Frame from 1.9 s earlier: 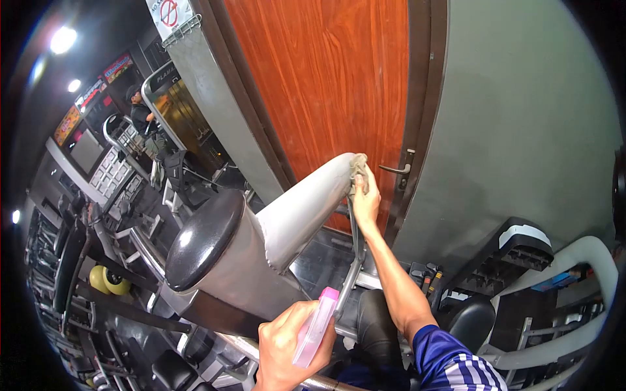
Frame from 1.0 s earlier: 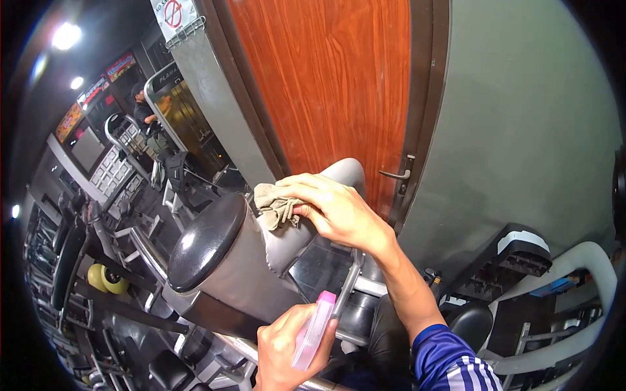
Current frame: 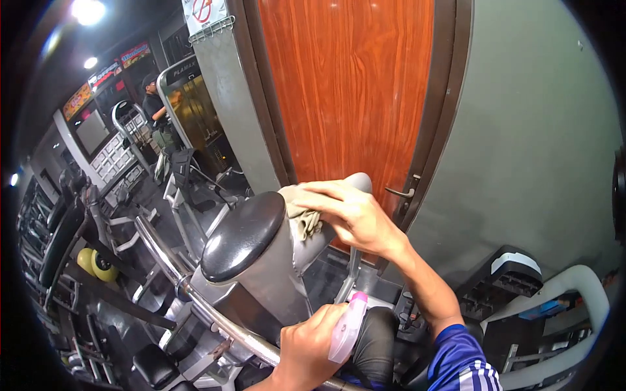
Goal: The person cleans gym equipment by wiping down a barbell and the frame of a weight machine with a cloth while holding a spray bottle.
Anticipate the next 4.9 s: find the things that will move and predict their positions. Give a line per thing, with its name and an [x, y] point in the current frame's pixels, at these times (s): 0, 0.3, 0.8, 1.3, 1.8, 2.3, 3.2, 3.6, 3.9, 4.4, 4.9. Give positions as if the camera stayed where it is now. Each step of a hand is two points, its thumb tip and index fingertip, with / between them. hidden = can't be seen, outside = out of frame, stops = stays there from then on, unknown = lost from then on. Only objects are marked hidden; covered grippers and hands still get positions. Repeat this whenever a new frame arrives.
beige cleaning cloth: [301, 212] [309, 198] [354, 168] [373, 205] [365, 211] [331, 206] [357, 220] [339, 248] [311, 281] [317, 279] [317, 245]
clear spray bottle with pink nozzle: [348, 329] [351, 334] [357, 341] [355, 335] [348, 327] [358, 329] [350, 328] stops
left hand: [342, 331]/[357, 306] [351, 334]/[351, 312] [354, 331]/[357, 316] [354, 330]/[369, 310] [351, 330]/[350, 307] [366, 328]/[362, 315] [361, 324]/[359, 311] [362, 325]/[363, 309] [364, 321]/[361, 306] [361, 322]/[358, 309] [362, 326]/[363, 306]
right hand: [322, 214]/[301, 198] [323, 196]/[309, 187] [357, 165]/[350, 166] [375, 202]/[376, 194] [368, 204]/[366, 201] [348, 223]/[337, 203] [358, 218]/[352, 212] [345, 238]/[339, 231] [316, 284]/[309, 269] [327, 281]/[319, 268] [331, 260]/[320, 249]

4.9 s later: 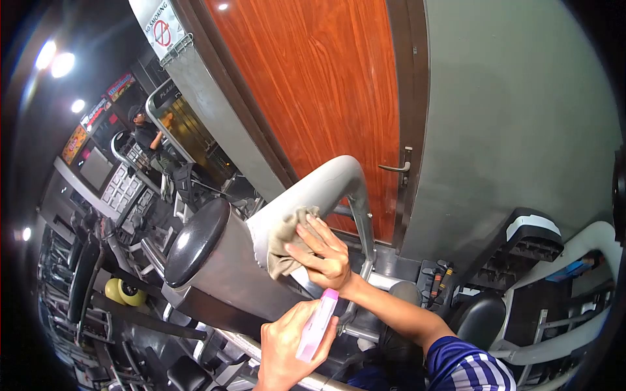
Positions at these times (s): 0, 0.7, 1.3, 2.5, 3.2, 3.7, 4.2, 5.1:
beige cleaning cloth: [288, 241] [358, 206] [291, 242] [335, 223] [296, 275] [308, 280] [290, 296] [251, 218]
right hand: [307, 254]/[288, 245] [360, 203]/[359, 197] [312, 246]/[292, 241] [336, 217]/[328, 211] [303, 280]/[299, 271] [313, 291]/[314, 279] [304, 315]/[300, 294] [265, 223]/[244, 200]

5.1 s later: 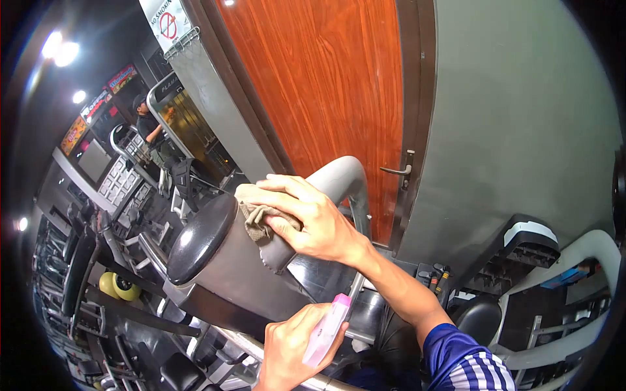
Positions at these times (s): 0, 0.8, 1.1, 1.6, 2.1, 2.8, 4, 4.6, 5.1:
beige cleaning cloth: [258, 215] [344, 147] [265, 188] [362, 174] [277, 271] [301, 226] [277, 290] [302, 255] [341, 203]
clear spray bottle with pink nozzle: [327, 332] [339, 340] [344, 345] stops
left hand: [344, 325]/[338, 306] [345, 339]/[353, 316] [351, 342]/[361, 320] [347, 342]/[359, 319] [360, 343]/[356, 321] [351, 343]/[364, 319] [350, 342]/[360, 321] stops
right hand: [272, 220]/[253, 196] [352, 150]/[351, 144] [288, 193]/[279, 180] [364, 179]/[365, 168] [296, 272]/[278, 270] [310, 247]/[303, 222] [288, 297]/[274, 291] [304, 259]/[306, 241] [338, 212]/[350, 194]

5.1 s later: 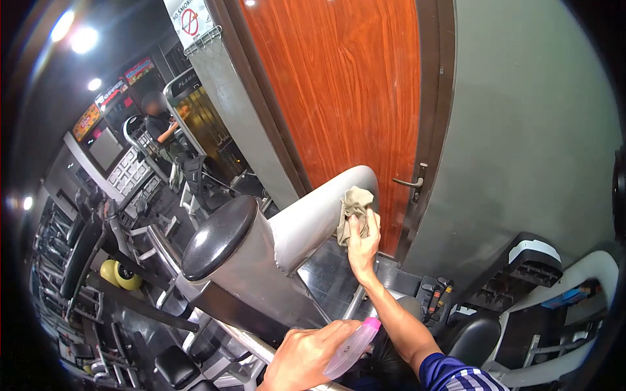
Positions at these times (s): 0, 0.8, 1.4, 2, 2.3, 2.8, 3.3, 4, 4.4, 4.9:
beige cleaning cloth: [354, 211] [334, 214] [360, 207] [364, 180] [365, 180] [282, 209] [355, 164] [374, 224] [364, 215] [329, 257]
left hand: [356, 348]/[366, 329] [368, 350]/[364, 327] [355, 349]/[366, 328] [358, 351]/[369, 327] [372, 348]/[368, 327] [361, 352]/[369, 329] [354, 349]/[363, 332] stops
right hand: [350, 220]/[363, 204] [331, 234]/[337, 205] [357, 211]/[367, 196] [363, 195]/[367, 177] [365, 194]/[367, 179] [304, 220]/[280, 208] [367, 167]/[360, 159] [375, 218]/[378, 219] [359, 211]/[362, 210] [319, 264]/[330, 253]

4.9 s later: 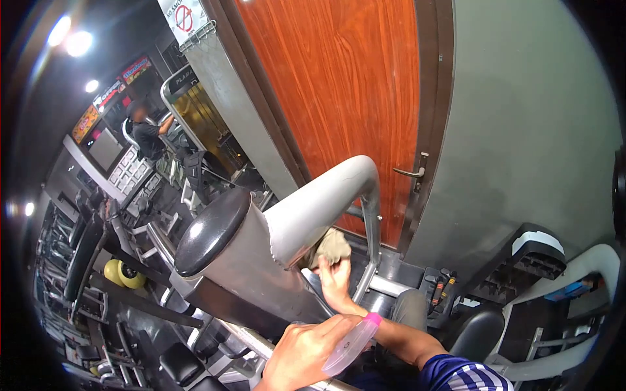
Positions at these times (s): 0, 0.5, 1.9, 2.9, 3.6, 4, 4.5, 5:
beige cleaning cloth: [330, 249] [310, 280] [422, 307] [432, 332] outside outside outside [388, 386]
clear spray bottle with pink nozzle: [351, 345] [351, 349] [336, 358] outside outside outside outside [298, 385]
left hand: [354, 347]/[367, 322] [355, 348]/[366, 326] [350, 350]/[346, 340] outside outside outside outside [306, 375]/[304, 377]
right hand: [319, 257]/[330, 245] [320, 275]/[312, 266] [433, 297]/[424, 288] [453, 323]/[444, 318] outside outside outside [401, 384]/[387, 377]

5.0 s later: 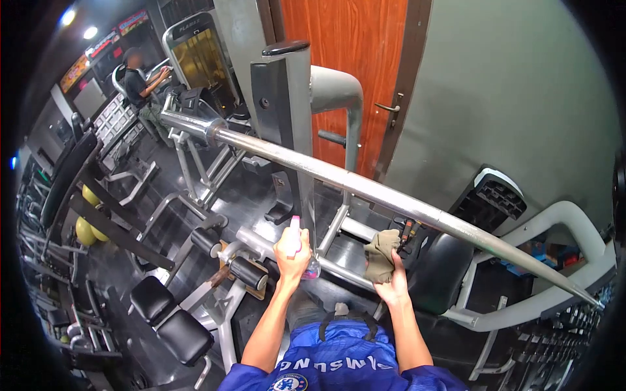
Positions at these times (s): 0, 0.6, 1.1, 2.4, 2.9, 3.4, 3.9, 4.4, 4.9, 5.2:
beige cleaning cloth: [381, 255] [310, 144] [306, 185] [324, 199] [316, 216] [319, 134] [316, 211] [299, 192] [319, 212] [295, 234]
clear spray bottle with pink nozzle: [296, 246] [296, 253] [299, 277] [301, 281] [304, 283] [297, 286] [299, 287] [292, 288] stops
left hand: [306, 230]/[304, 235] [305, 239]/[305, 242] [312, 267]/[309, 264] [314, 278]/[310, 264] [318, 281]/[312, 266] [312, 284]/[301, 268] [311, 284]/[306, 270] [303, 285]/[299, 270] [303, 283]/[298, 268] [300, 282]/[293, 266]
right hand: [394, 250]/[380, 245] [313, 175]/[317, 155] [310, 191]/[314, 175] [331, 209]/[330, 195] [316, 217]/[316, 210] [318, 126]/[308, 120] [315, 213]/[317, 203] [305, 207]/[303, 188] [321, 221]/[325, 206] [304, 241]/[298, 226]

